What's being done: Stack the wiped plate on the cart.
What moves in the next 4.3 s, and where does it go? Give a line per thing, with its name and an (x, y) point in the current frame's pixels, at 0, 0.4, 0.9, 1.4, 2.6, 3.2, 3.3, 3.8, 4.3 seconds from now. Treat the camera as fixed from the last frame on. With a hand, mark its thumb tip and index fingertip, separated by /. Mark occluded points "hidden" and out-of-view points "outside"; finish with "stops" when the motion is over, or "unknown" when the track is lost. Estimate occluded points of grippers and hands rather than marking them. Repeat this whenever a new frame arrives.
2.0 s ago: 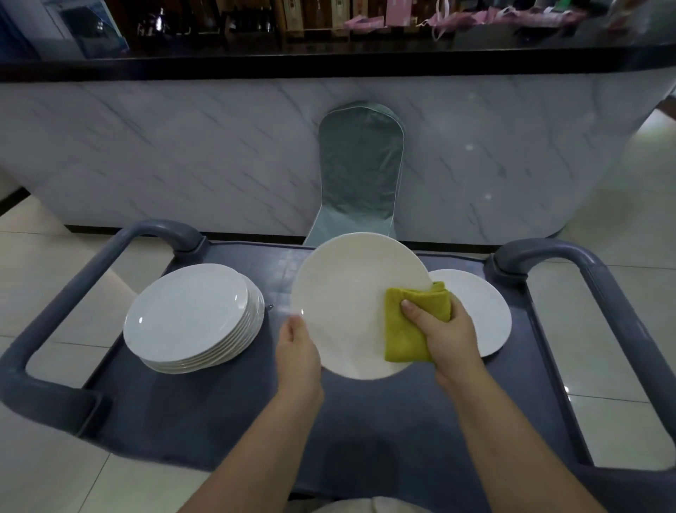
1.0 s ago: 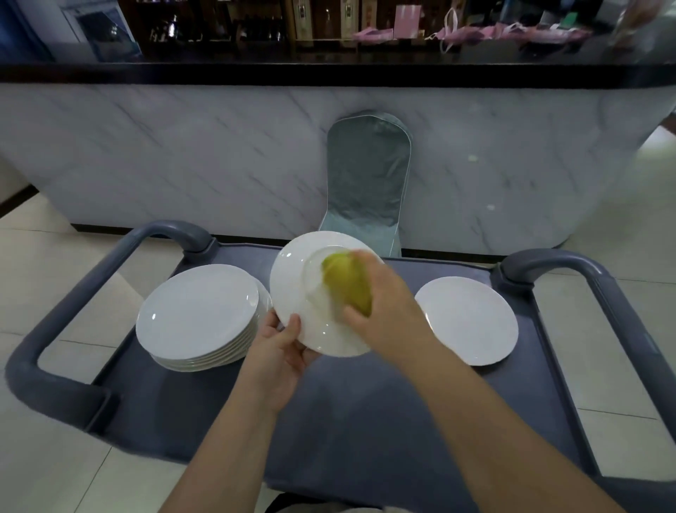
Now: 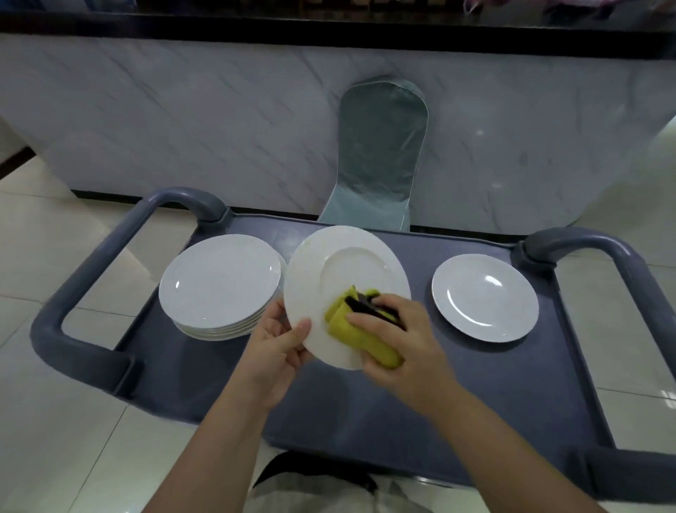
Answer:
white plate: (346, 296) (310, 286) (295, 294) (286, 301) (320, 256) (345, 291) (350, 307) (337, 304) (339, 287)
yellow cloth: (362, 327) (309, 267) (275, 284) (258, 273) (352, 303) (422, 284) (398, 255) (385, 254) (337, 316)
left hand: (321, 321)/(312, 294) (290, 310)/(288, 288) (274, 313)/(278, 279) (262, 316)/(273, 284) (294, 269)/(293, 257) (313, 306)/(315, 283) (321, 317)/(321, 298) (305, 310)/(308, 290) (313, 297)/(311, 284)
right hand: (364, 350)/(353, 314) (302, 284)/(307, 249) (267, 302)/(261, 275) (253, 288)/(246, 261) (348, 315)/(351, 285) (413, 282)/(424, 254) (389, 257)/(398, 233) (381, 253)/(381, 226) (334, 334)/(332, 304)

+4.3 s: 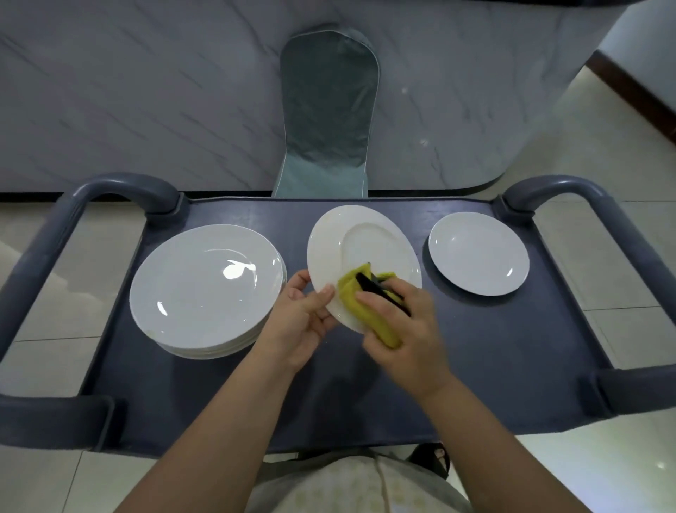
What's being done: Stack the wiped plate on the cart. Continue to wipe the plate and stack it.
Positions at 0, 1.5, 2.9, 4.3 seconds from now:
white plate: (363, 270) (375, 277) (441, 255) (478, 250)
yellow cloth: (369, 303) (385, 213) (460, 290) (570, 280)
left hand: (337, 287)/(329, 271) (355, 289)/(340, 268) (431, 264)/(415, 248) (489, 285)/(488, 275)
right hand: (369, 323)/(361, 290) (381, 226)/(376, 194) (450, 310)/(449, 275) (559, 286)/(572, 260)

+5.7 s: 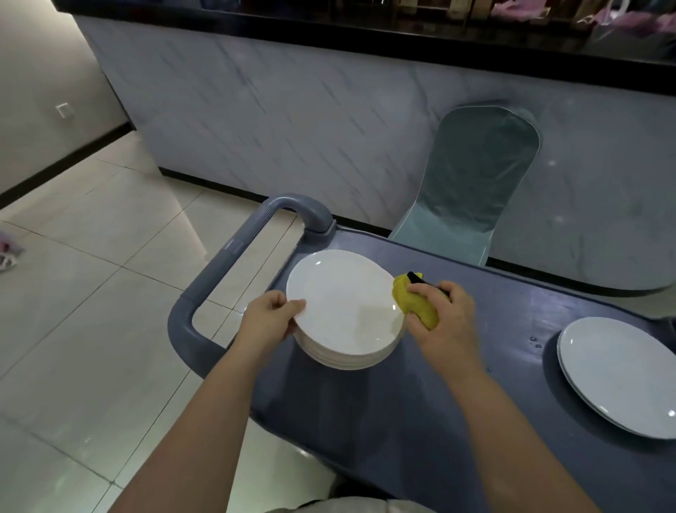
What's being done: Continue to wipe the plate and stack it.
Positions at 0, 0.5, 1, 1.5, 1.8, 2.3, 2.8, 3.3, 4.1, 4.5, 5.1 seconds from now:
white plate: (345, 301) (321, 265) (348, 307) (418, 319) (432, 311) (460, 312) (486, 326) (459, 322) (447, 328) (456, 342) (467, 313)
yellow cloth: (415, 299) (427, 287) (457, 293) (477, 295) (487, 372) (537, 353) (571, 326) (555, 368) (567, 352) (557, 334) (580, 368)
left hand: (301, 303)/(288, 313) (319, 232)/(304, 227) (341, 347)/(333, 313) (431, 381)/(427, 326) (436, 368)/(434, 306) (462, 363)/(472, 310) (494, 377)/(502, 327) (457, 308)/(469, 302) (446, 284)/(443, 306) (493, 301)/(483, 311) (489, 268)/(484, 280)
right hand: (408, 314)/(410, 287) (423, 306)/(423, 276) (448, 310)/(448, 269) (474, 311)/(475, 277) (480, 390)/(482, 354) (534, 372)/(535, 333) (571, 344)/(580, 303) (578, 374)/(553, 351) (555, 346)/(578, 302) (550, 332)/(582, 271) (562, 354)/(572, 326)

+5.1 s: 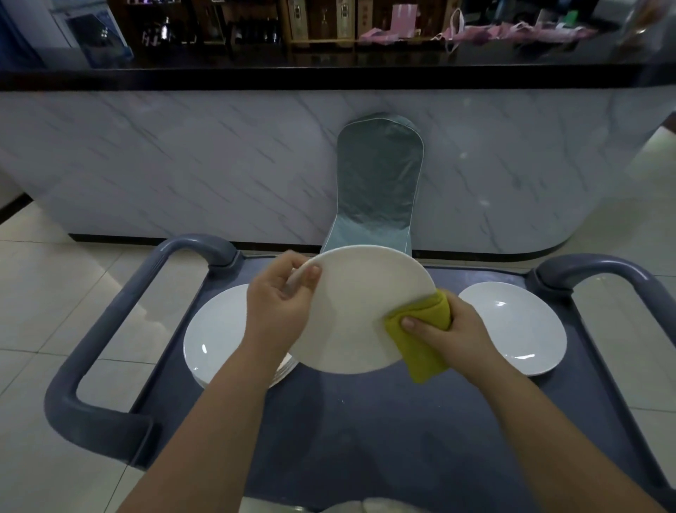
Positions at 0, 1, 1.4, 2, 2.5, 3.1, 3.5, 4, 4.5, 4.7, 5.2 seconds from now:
white plate: (360, 309) (371, 321) (379, 315) (363, 317) (359, 322) (374, 317) (365, 345) (358, 325) (365, 296) (385, 313) (370, 299)
yellow cloth: (420, 333) (402, 296) (434, 314) (424, 318) (408, 315) (426, 323) (404, 324) (417, 321) (421, 328) (440, 333) (432, 309)
left hand: (317, 266)/(317, 278) (359, 267)/(361, 276) (333, 284)/(327, 280) (339, 253)/(343, 267) (354, 269)/(351, 282) (319, 272)/(318, 268) (364, 288)/(366, 297) (317, 270)/(326, 278) (294, 290)/(308, 289) (317, 288)/(317, 288) (309, 260)/(324, 275)
right hand: (402, 325)/(412, 298) (376, 299)/(393, 274) (416, 296)/(432, 280) (402, 310)/(416, 284) (381, 313)/(399, 287) (412, 303)/(429, 290) (383, 322)/(396, 296) (395, 308)/(415, 283) (410, 303)/(429, 290) (430, 307)/(448, 300) (419, 281)/(439, 273)

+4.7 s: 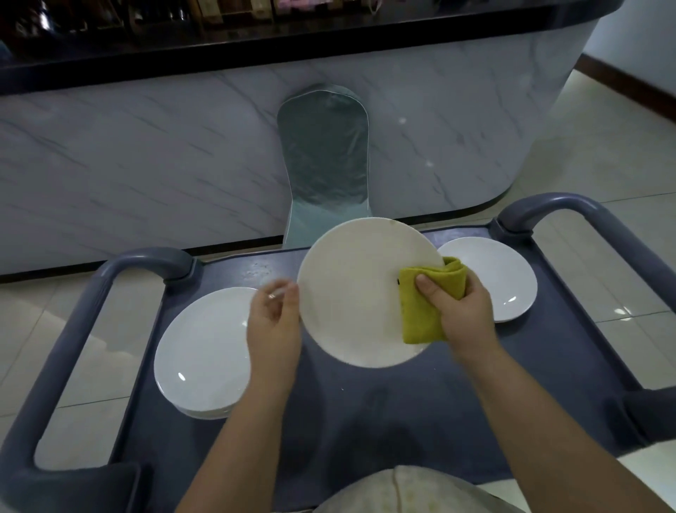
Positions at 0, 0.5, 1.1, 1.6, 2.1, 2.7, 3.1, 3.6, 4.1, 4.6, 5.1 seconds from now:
white plate: (371, 292) (355, 282) (385, 286) (360, 275) (353, 295) (344, 286) (357, 302) (369, 310) (353, 291) (359, 289) (373, 318)
yellow cloth: (430, 300) (422, 279) (448, 283) (419, 296) (395, 303) (373, 254) (388, 285) (392, 255) (357, 282) (369, 308) (341, 268)
left hand: (295, 281)/(294, 281) (281, 253)/(301, 266) (313, 262)/(296, 245) (286, 282)/(303, 278) (319, 274)/(338, 289) (314, 309)/(311, 287) (341, 332)/(323, 308) (350, 339)/(332, 321) (338, 320)/(320, 302) (342, 320)/(325, 298) (364, 333)/(340, 302)
right hand: (415, 277)/(431, 265) (404, 252)/(421, 240) (433, 264)/(446, 245) (408, 266)/(423, 259) (389, 299)/(391, 273) (361, 271)/(369, 220) (384, 301)/(392, 250) (389, 271)/(390, 237) (352, 304)/(340, 274) (374, 320)/(359, 299) (347, 283)/(328, 263)

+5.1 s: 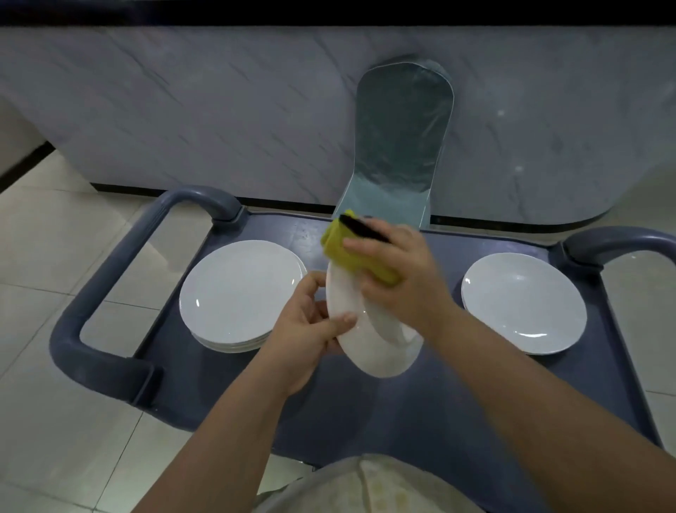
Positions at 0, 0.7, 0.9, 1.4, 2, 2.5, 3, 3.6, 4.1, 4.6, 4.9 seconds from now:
white plate: (375, 306) (377, 304) (369, 288) (354, 270) (332, 271) (317, 270) (342, 291) (355, 292) (353, 296) (371, 258) (424, 286)
yellow cloth: (357, 248) (345, 238) (410, 230) (424, 286) (348, 313) (345, 308) (401, 285) (403, 232) (371, 220) (391, 303) (480, 273)
left hand: (361, 317)/(348, 281) (354, 318)/(346, 281) (338, 307)/(321, 277) (332, 286)/(321, 265) (316, 297)/(304, 267) (293, 310)/(280, 275) (315, 325)/(306, 286) (332, 328)/(324, 289) (320, 318)/(311, 282) (352, 281)/(344, 250) (393, 323)/(394, 279)
right hand: (360, 264)/(346, 239) (349, 255)/(332, 236) (406, 229)/(397, 210) (416, 302)/(412, 273) (349, 326)/(333, 308) (346, 322)/(329, 307) (397, 297)/(384, 273) (400, 238)/(389, 216) (370, 226)/(355, 205) (387, 319)/(379, 290) (465, 279)/(473, 254)

